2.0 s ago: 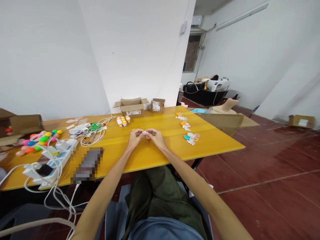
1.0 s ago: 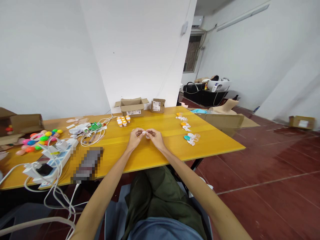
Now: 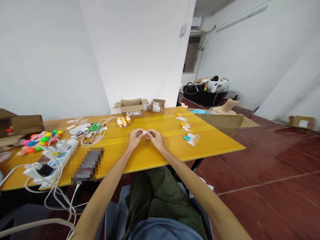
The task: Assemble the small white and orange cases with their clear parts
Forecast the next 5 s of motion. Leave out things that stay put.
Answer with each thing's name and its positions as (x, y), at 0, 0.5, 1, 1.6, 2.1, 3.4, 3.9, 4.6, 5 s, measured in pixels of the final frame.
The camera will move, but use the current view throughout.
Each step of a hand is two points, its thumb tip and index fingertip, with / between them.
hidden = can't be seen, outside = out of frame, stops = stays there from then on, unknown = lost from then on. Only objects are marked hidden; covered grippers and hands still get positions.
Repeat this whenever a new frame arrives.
left hand: (146, 133)/(145, 133) (146, 133)/(144, 132) (146, 134)/(145, 133) (150, 139)/(147, 138) (150, 139)/(147, 139) (149, 139)/(146, 140) (148, 139)/(146, 140) (141, 138)/(143, 131) (135, 136)/(136, 129)
right hand: (145, 132)/(144, 134) (144, 134)/(143, 132) (146, 132)/(146, 131) (148, 133)/(147, 131) (146, 134)/(144, 134) (146, 135)/(142, 136) (145, 135)/(142, 135) (148, 135)/(145, 132) (145, 140)/(143, 134)

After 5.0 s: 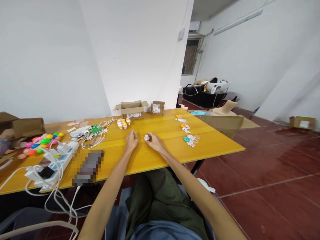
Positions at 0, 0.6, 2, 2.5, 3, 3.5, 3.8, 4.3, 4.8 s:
clear plastic cap: (135, 135) (144, 134) (145, 136) (146, 136) stops
left hand: (135, 137)/(136, 131) (146, 136)/(146, 131) (148, 142)/(147, 137) (149, 142)/(147, 137) (146, 138)/(144, 135) stops

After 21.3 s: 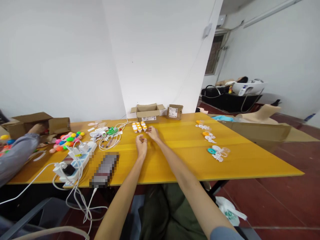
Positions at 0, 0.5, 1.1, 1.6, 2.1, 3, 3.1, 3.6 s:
bunch of white, orange and clear case parts: (209, 137) (209, 137) (209, 137) (208, 136) (208, 136) (174, 135) (170, 136) (169, 137)
left hand: (145, 139)/(143, 136) (158, 146)/(158, 145) (158, 146)/(159, 145) (158, 146)/(159, 144) (158, 146)/(159, 145) (157, 145)/(159, 144) stops
right hand: (146, 133)/(145, 129) (171, 130)/(171, 128) (182, 128)/(183, 126) (199, 128)/(204, 124) (197, 128)/(200, 126) (170, 134)/(168, 133) (166, 136)/(164, 134) (176, 127)/(176, 128)

